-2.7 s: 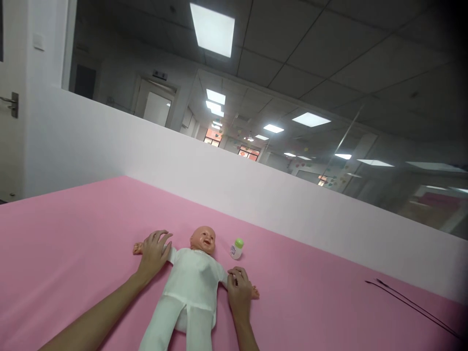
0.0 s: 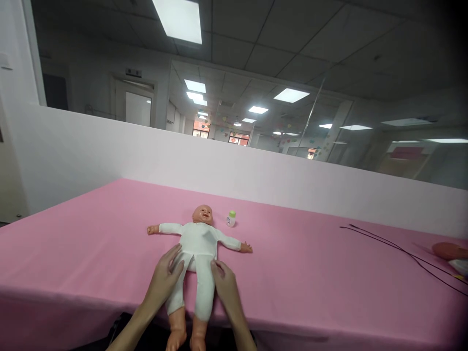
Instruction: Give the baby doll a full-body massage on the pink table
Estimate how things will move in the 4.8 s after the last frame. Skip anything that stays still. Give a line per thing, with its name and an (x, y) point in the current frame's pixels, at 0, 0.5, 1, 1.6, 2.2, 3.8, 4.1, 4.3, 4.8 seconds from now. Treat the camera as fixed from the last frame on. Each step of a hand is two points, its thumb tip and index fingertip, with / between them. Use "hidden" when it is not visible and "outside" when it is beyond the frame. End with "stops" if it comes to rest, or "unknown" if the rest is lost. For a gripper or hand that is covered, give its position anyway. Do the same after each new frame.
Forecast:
left hand: (184, 257)/(183, 243) (222, 204)/(231, 212) unknown
right hand: (213, 260)/(211, 259) (234, 221)/(233, 211) (217, 220)/(219, 211) (213, 227)/(219, 218) (211, 236)/(216, 228) (221, 217)/(221, 222) (223, 222)/(221, 225) (227, 259)/(220, 254) (221, 218)/(221, 224)

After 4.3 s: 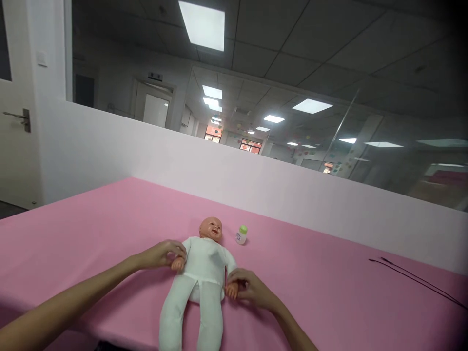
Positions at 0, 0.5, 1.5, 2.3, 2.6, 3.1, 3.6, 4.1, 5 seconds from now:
left hand: (178, 263)/(186, 262) (195, 223)/(187, 228) (196, 223)/(187, 234) (191, 233)/(184, 238) (190, 228)/(181, 234) (177, 267)/(183, 264) (192, 224)/(184, 234) (173, 258)/(178, 249) (178, 239)/(181, 230)
right hand: (236, 292)/(228, 283) (230, 236)/(230, 243) (229, 238)/(229, 243) (233, 247)/(231, 243) (236, 243)/(234, 242) (235, 291)/(228, 282) (227, 240)/(225, 243) (238, 269)/(238, 260) (231, 272)/(231, 274)

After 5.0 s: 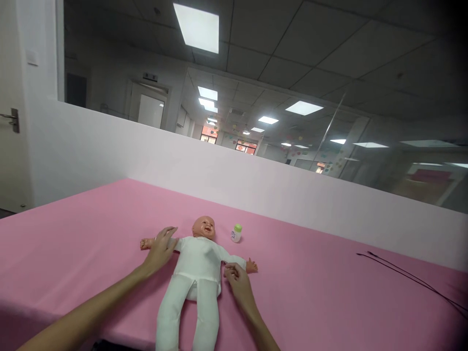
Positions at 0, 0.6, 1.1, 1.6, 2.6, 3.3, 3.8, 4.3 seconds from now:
left hand: (174, 238)/(178, 229) (186, 247)/(189, 244) (185, 268)/(187, 260) (197, 257)/(196, 253) unknown
right hand: (227, 269)/(227, 271) (222, 272)/(222, 285) (223, 273)/(218, 283) (222, 273)/(218, 282) (242, 240)/(238, 225) (214, 234)/(218, 221) (203, 261)/(205, 247) (204, 275)/(211, 260)

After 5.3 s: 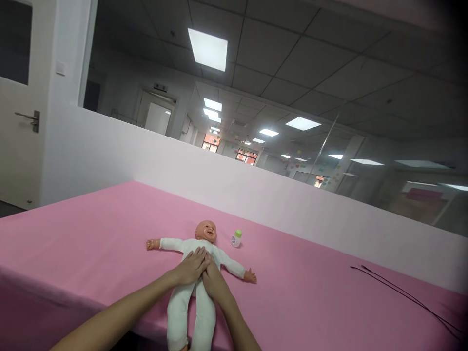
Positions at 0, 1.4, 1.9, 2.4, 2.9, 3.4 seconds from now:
left hand: (207, 263)/(209, 253) (185, 294)/(187, 276) outside (161, 339)/(169, 323) (183, 272)/(184, 272) unknown
right hand: (202, 265)/(203, 251) (245, 264)/(250, 262) (247, 273)/(250, 283) (248, 257)/(245, 264) (223, 248)/(225, 259) (250, 249)/(247, 258)

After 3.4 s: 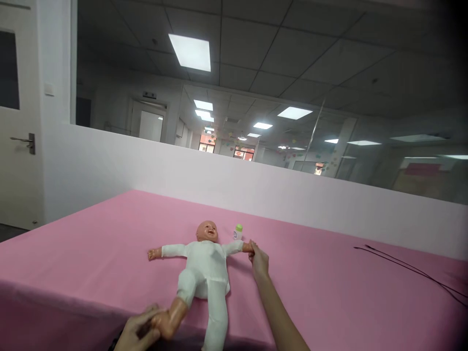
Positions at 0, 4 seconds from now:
right hand: (249, 239)/(248, 249) (233, 243)/(232, 253)

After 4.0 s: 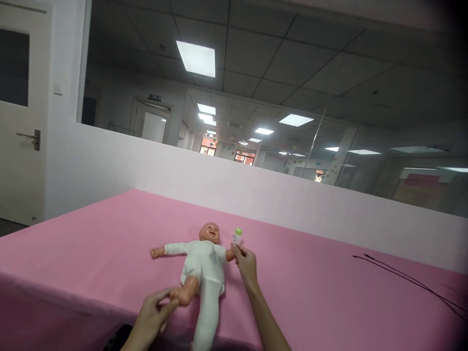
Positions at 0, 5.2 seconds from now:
left hand: (180, 299)/(183, 297) (169, 311)/(171, 327)
right hand: (232, 246)/(231, 257) (224, 333)/(221, 337)

